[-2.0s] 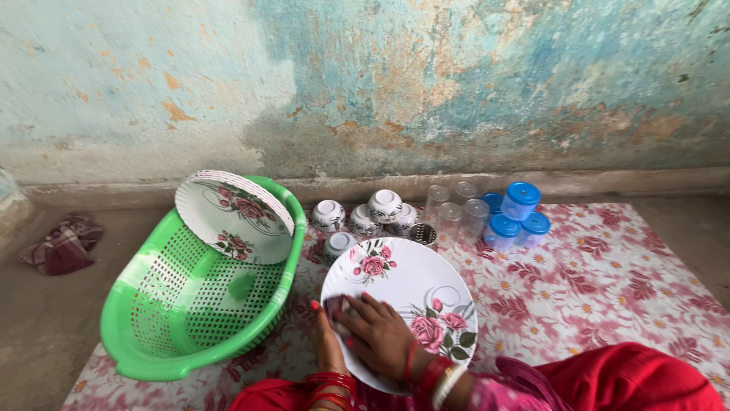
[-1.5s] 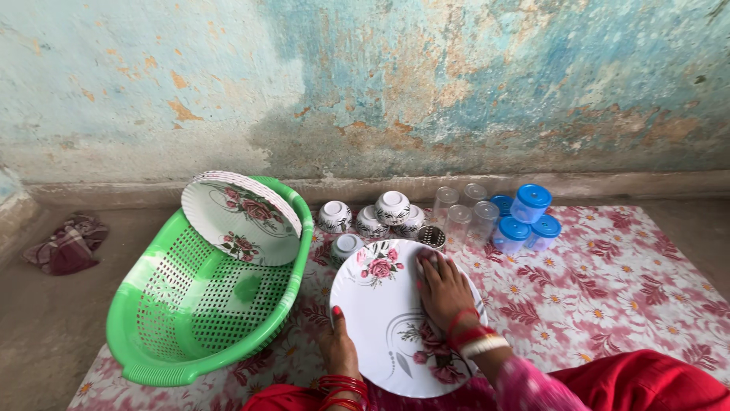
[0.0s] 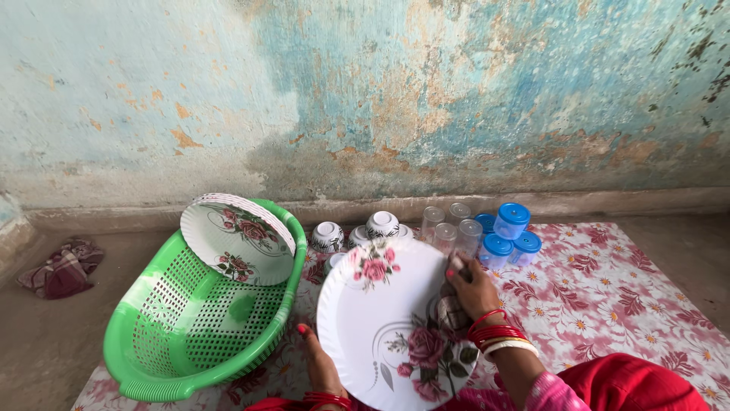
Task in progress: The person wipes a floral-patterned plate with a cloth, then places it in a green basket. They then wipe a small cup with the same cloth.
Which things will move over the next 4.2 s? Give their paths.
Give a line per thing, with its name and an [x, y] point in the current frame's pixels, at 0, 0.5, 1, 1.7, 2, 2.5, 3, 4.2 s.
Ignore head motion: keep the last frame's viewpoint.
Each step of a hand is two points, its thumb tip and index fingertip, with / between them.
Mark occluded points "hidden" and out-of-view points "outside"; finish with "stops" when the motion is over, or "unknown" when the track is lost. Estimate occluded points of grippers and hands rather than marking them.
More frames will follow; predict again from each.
white plate with pink roses: [395, 324] [403, 317] [401, 334] [386, 327] [386, 325] [381, 320] [415, 332] [400, 328]
maroon checked cloth: [454, 299] [507, 272] [418, 306] [409, 289] [375, 318] [411, 291] [441, 269] [362, 302]
left hand: [333, 323]/[335, 323] [323, 325]/[358, 315] [322, 324]/[351, 320] [311, 325]/[341, 316] [312, 320]/[335, 309] [309, 321]/[336, 309] [346, 329]/[356, 318] [330, 325]/[349, 316]
right hand: [449, 273]/[459, 259] [526, 241]/[504, 219] [419, 315]/[420, 292] [402, 257]/[411, 243] [372, 322]/[379, 296] [409, 262]/[421, 248] [415, 253]/[405, 230] [358, 293]/[357, 263]

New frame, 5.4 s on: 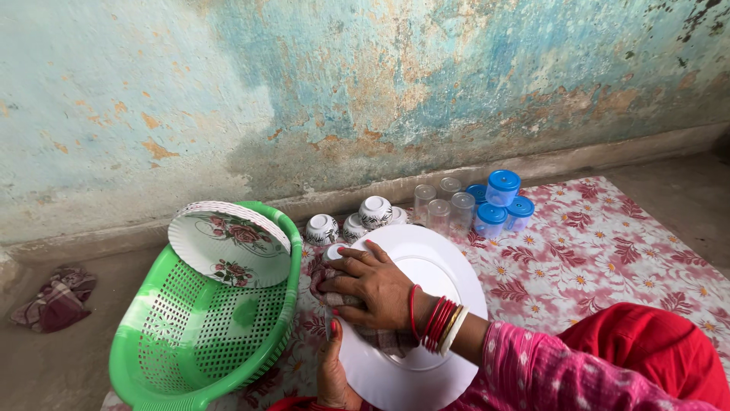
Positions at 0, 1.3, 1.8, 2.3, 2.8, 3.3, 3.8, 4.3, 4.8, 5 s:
white plate with pink roses: [406, 316] [370, 308] [390, 313] [372, 314] [381, 311] [378, 305] [401, 298] [429, 335] [403, 321] [413, 326]
maroon checked cloth: [348, 299] [414, 298] [338, 322] [415, 299] [330, 318] [435, 280] [489, 256] [494, 268] [349, 318] [345, 276]
left hand: [334, 323]/[349, 310] [306, 321]/[325, 308] [313, 325]/[339, 308] [304, 324]/[329, 307] [308, 329]/[333, 309] [300, 321]/[331, 303] [315, 323]/[340, 307] [343, 324]/[360, 321] [326, 326]/[347, 312] [339, 326]/[348, 310]
right hand: [341, 304]/[328, 279] [399, 274]/[406, 248] [326, 318]/[319, 288] [406, 269]/[414, 250] [321, 317]/[314, 285] [434, 240]/[437, 242] [500, 217]/[486, 213] [486, 230]/[477, 225] [366, 360]/[348, 324] [349, 304]/[341, 270]

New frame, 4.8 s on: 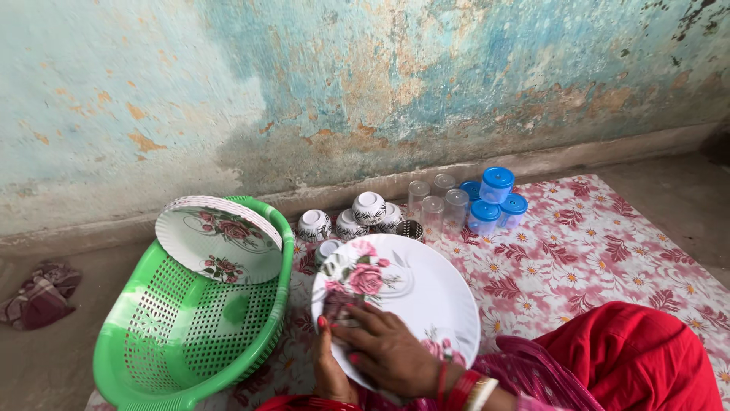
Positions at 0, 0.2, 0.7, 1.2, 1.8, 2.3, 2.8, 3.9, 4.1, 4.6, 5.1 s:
white plate with pink roses: [396, 316] [406, 322] [386, 310] [401, 316] [405, 295] [401, 314] [386, 307] [387, 310] [390, 311] [401, 320] [403, 322]
maroon checked cloth: [342, 314] [338, 272] [401, 300] [355, 252] [425, 245] [413, 254] [428, 293] [438, 293] [436, 291] [435, 303] [425, 304]
left hand: [319, 322]/[340, 307] [332, 322]/[341, 305] [323, 320]/[333, 307] [332, 318]/[340, 306] [338, 317]/[350, 307] [320, 322]/[340, 313] [323, 318]/[340, 312] [324, 316]/[332, 320] [326, 315]/[335, 322] [331, 322]/[338, 330] [329, 318]/[339, 323]
right hand: [359, 356]/[341, 320] [342, 300]/[334, 266] [396, 306]/[400, 280] [350, 267]/[349, 235] [407, 227]/[407, 207] [390, 238]/[383, 217] [420, 280]/[428, 249] [434, 291]/[436, 262] [429, 295]/[428, 264] [435, 318]/[424, 284] [431, 319]/[419, 294]

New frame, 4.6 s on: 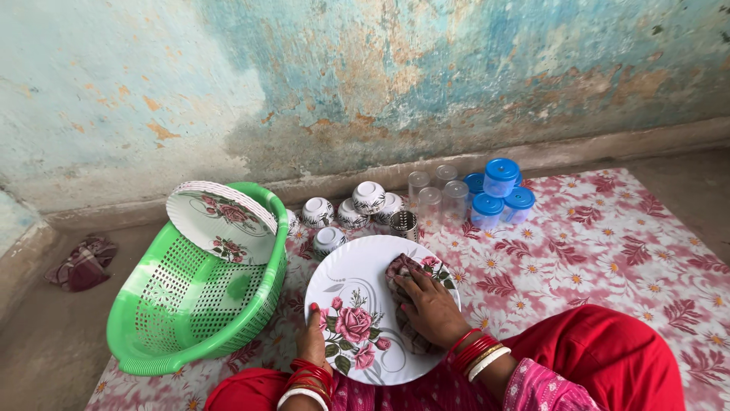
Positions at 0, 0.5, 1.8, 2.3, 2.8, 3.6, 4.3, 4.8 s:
maroon checked cloth: [406, 295] [392, 295] [322, 300] [396, 267] [352, 314] [390, 253] [350, 308] [354, 244]
right hand: [405, 310]/[397, 276] [397, 310]/[387, 285] [325, 328]/[308, 301] [384, 282]/[382, 258] [347, 352]/[342, 317] [379, 272]/[381, 246] [338, 347]/[338, 313] [340, 275]/[341, 247]

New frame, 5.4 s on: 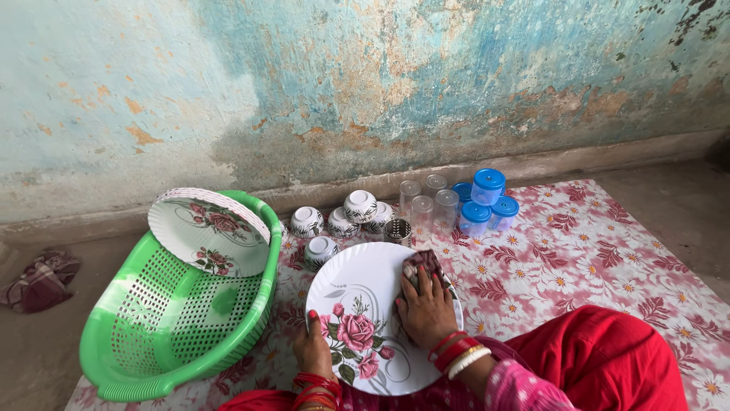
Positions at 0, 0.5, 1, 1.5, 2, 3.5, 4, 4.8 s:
white plate with pink roses: [384, 317] [382, 316] [383, 315] [383, 318] [406, 338] [401, 331] [399, 332] [393, 327]
maroon checked cloth: [420, 280] [351, 304] [377, 247] [416, 272] [387, 286] [358, 282] [434, 303] [404, 262]
left hand: [311, 312]/[319, 314] [307, 311]/[321, 312] [309, 309]/[320, 310] [309, 315]/[315, 309] [331, 311]/[339, 315] [328, 312]/[338, 325] [323, 309]/[335, 318] [319, 309]/[328, 313]
right hand: [399, 302]/[404, 275] [341, 344]/[336, 311] [361, 272]/[363, 246] [404, 293]/[404, 268] [381, 291]/[368, 272] [348, 301]/[348, 269] [409, 329]/[422, 295] [384, 288]/[392, 261]

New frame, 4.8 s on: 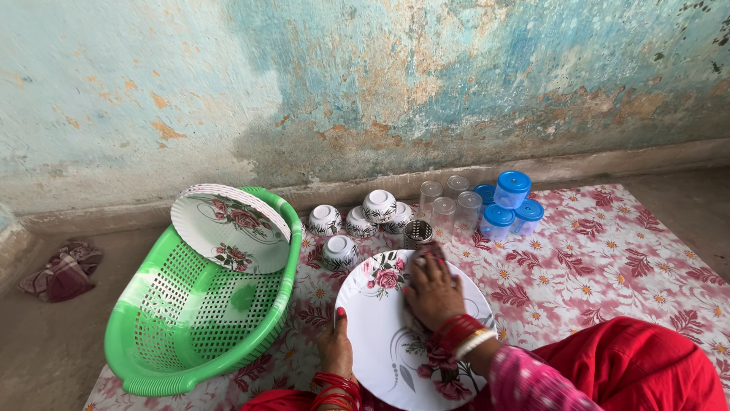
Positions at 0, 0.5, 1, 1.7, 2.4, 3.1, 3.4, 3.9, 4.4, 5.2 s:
white plate with pink roses: [414, 330] [414, 330] [417, 330] [396, 297] [401, 314] [400, 310] [392, 314] [414, 324] [403, 310] [392, 305]
maroon checked cloth: [427, 265] [410, 319] [402, 262] [464, 275] [482, 274] [350, 320] [412, 266] [412, 264] [413, 257] [357, 321]
left hand: [340, 309]/[348, 313] [339, 313]/[348, 313] [342, 309]/[348, 313] [294, 317]/[314, 304] [312, 310]/[341, 301] [316, 314]/[343, 296] [313, 313]/[342, 300] [354, 325]/[363, 315] [354, 329]/[356, 311] [332, 318]/[344, 303]
right hand: [406, 290]/[415, 263] [393, 358]/[399, 317] [386, 289]/[392, 258] [470, 251]/[481, 217] [494, 241]/[481, 230] [327, 304]/[315, 273] [406, 231]/[412, 225] [374, 247]/[375, 232] [394, 215]/[401, 209] [345, 305]/[342, 264]

